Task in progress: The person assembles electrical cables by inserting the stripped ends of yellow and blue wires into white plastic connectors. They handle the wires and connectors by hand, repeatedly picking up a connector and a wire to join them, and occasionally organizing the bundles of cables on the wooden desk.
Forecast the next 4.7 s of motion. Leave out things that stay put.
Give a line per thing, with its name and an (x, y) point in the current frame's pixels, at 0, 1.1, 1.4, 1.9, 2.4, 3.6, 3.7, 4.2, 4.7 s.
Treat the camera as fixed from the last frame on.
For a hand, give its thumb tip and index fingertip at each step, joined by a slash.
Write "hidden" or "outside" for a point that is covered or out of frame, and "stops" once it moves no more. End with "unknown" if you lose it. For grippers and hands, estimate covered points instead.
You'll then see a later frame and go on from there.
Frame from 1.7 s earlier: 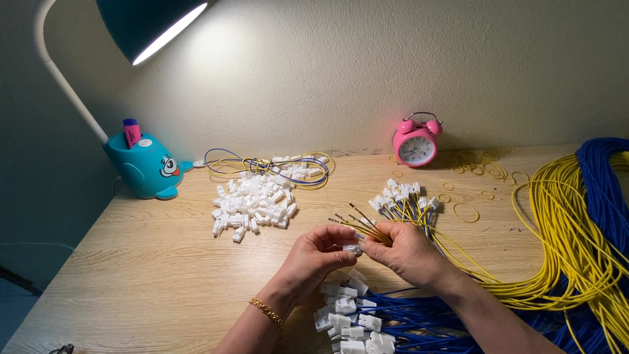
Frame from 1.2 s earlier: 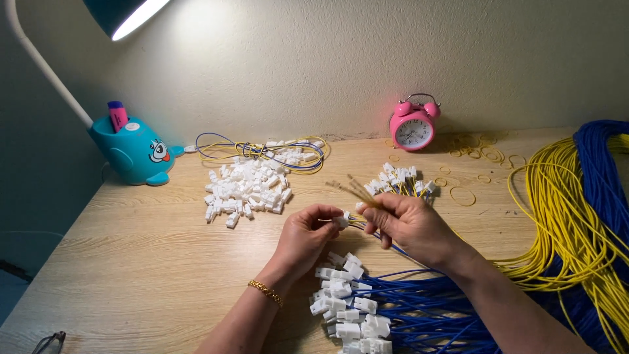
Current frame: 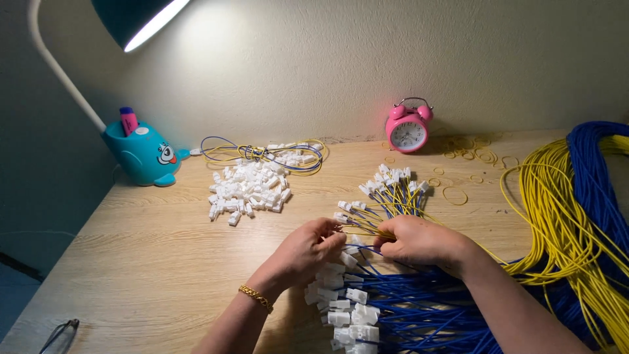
small bunch of yellow wires: (366, 228) (372, 208) (367, 201) (360, 206) (364, 210) (382, 200) (382, 200) (380, 205) (374, 207)
left hand: (345, 233)/(340, 225) (350, 221)/(342, 209) (358, 222)/(353, 216) (345, 215)/(348, 216) (348, 215)/(347, 218) (344, 211)/(351, 211) stops
right hand: (382, 254)/(388, 258) (369, 228)/(369, 229) (368, 210)/(374, 223) (364, 215)/(362, 226) (362, 220)/(371, 231) (371, 219)/(376, 218) (370, 219)/(375, 218) (369, 221)/(374, 222) (364, 220)/(369, 223)

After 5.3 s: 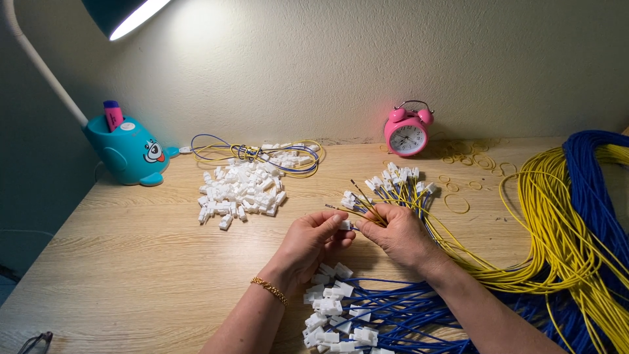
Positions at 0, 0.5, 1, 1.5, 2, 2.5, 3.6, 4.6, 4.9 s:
small bunch of yellow wires: (371, 213) (371, 212) (372, 212) (373, 211) (372, 211) (367, 209) (353, 213) (367, 213) (369, 210)

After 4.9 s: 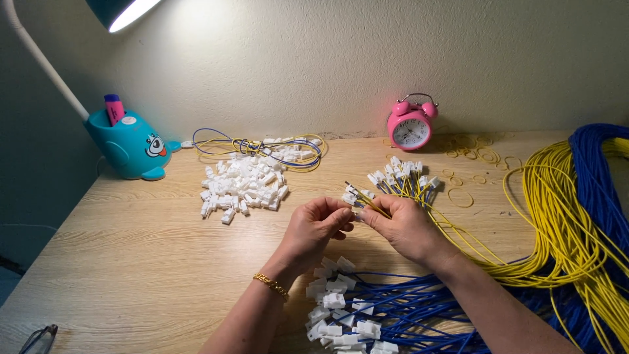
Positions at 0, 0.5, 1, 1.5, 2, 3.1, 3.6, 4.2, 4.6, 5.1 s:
small bunch of yellow wires: (371, 205) (374, 203) (372, 205) (381, 195) (371, 207) (374, 205) (371, 216) (371, 190) (355, 209) (353, 201)
white connector with blue wire: hidden hidden hidden hidden (335, 215) (343, 215) (348, 228) (331, 217) (349, 216) (353, 216)
left hand: (352, 212)/(348, 208) (351, 268)/(350, 259) (368, 289)/(363, 284) (346, 234)/(349, 225) (330, 208)/(340, 207) (337, 199)/(345, 215) (343, 208)/(350, 224) (331, 202)/(331, 211) (341, 196)/(342, 201) (351, 215)/(345, 219)
right hand: (363, 214)/(367, 220) (370, 211)/(371, 221) (367, 214)/(371, 224) (370, 204)/(369, 214) (361, 217)/(362, 221) (366, 220)/(369, 222) (363, 227)/(369, 232) (366, 202)/(367, 214) (356, 217)/(358, 227) (360, 212)/(361, 211)

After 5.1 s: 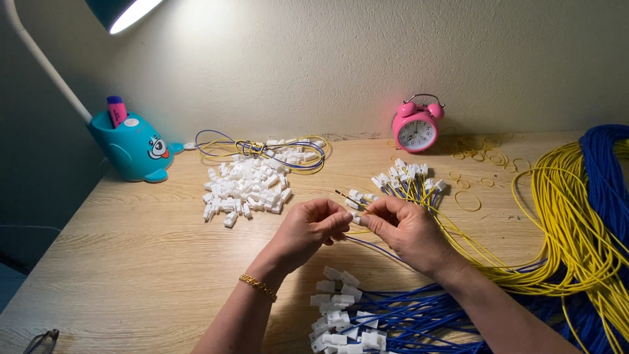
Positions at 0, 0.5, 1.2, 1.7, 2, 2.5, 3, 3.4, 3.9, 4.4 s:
small bunch of yellow wires: (358, 204) (372, 196) (371, 198) (366, 214) (360, 233) (370, 223) (362, 232) (366, 222) (369, 211) (366, 220)
white connector with blue wire: (354, 216) (354, 216) (354, 216) (354, 216) (354, 216) (354, 216) (354, 216) (381, 178) (359, 191) (359, 191)
white connector with blue wire: (358, 219) (332, 235) (332, 235) (355, 226) (352, 234) (355, 217) stops
white connector with blue wire: hidden hidden hidden hidden (338, 266) (344, 249) (351, 242) (340, 221) stops
bundle of yellow-and-blue cables with connectors: (410, 183) (410, 183) (410, 183) (410, 183) (410, 183) (410, 183) (410, 183) (432, 175) (420, 181) (420, 181)
left hand: (355, 218)/(349, 221) (355, 289)/(356, 282) (373, 301)/(353, 300) (375, 269)/(368, 276) (363, 281)/(364, 256) (355, 290)/(351, 247) (350, 245)/(349, 243) (345, 227)/(345, 218) (337, 222)/(340, 211) (336, 210)/(343, 217)
right hand: (364, 214)/(365, 214) (372, 207)/(373, 210) (370, 211)/(371, 216) (368, 231)/(370, 240) (363, 246)/(367, 253) (368, 236)/(369, 245) (364, 243)/(366, 253) (400, 188)/(401, 193) (371, 223)/(371, 225) (368, 230)/(369, 232)

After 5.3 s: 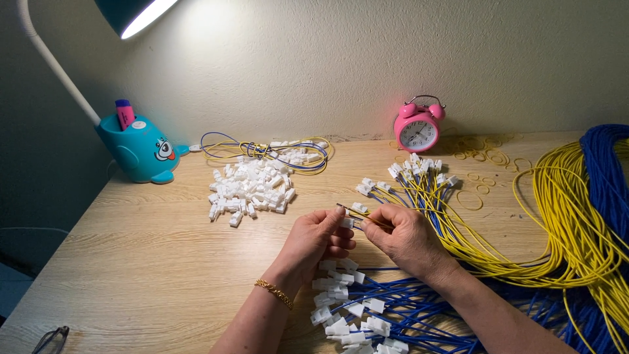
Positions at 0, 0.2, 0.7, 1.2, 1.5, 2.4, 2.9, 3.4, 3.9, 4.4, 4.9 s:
small bunch of yellow wires: (366, 218) (363, 218) (359, 219) (357, 214) (393, 193) (375, 228) (364, 248) (362, 222) stops
white connector with blue wire: (348, 265) (348, 265) (348, 265) (348, 265) (348, 265) (348, 265) (349, 275) (336, 229) (339, 220) stops
left hand: (343, 206)/(347, 221) (345, 207)/(348, 223) (349, 210)/(349, 225) (348, 208)/(350, 221) (347, 242)/(346, 235) (346, 280)/(353, 267) (350, 279)/(349, 272) (338, 235)/(343, 222) (339, 223)/(344, 209) stops
right hand: (365, 225)/(367, 229) (362, 225)/(366, 229) (359, 226)/(362, 230) (365, 225)/(366, 226) (394, 201)/(393, 202) (387, 206)/(385, 203) (367, 266)/(380, 268) (374, 226)/(377, 231) (372, 220)/(369, 223) (372, 221)/(375, 224) (372, 222)/(374, 226)

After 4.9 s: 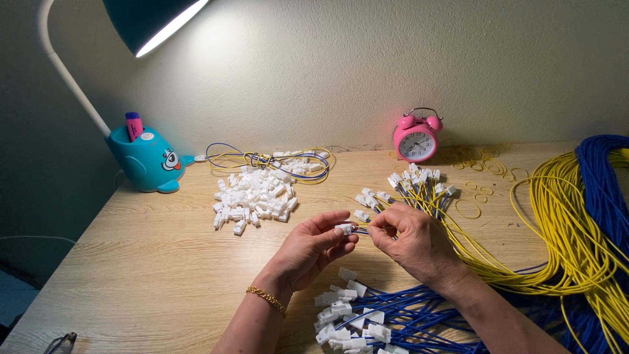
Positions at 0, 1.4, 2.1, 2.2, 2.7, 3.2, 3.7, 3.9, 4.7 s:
large bundle of yellow wires: (574, 229) (574, 229) (574, 229) (574, 229) (574, 229) outside outside outside outside
left hand: (343, 231)/(348, 214) (346, 245)/(355, 232) (361, 254)/(367, 248) (357, 250)/(363, 246) (322, 248)/(344, 223) unknown
right hand: (372, 230)/(374, 234) (390, 235)/(384, 228) (467, 327)/(460, 307) outside/(615, 344) outside outside outside outside outside

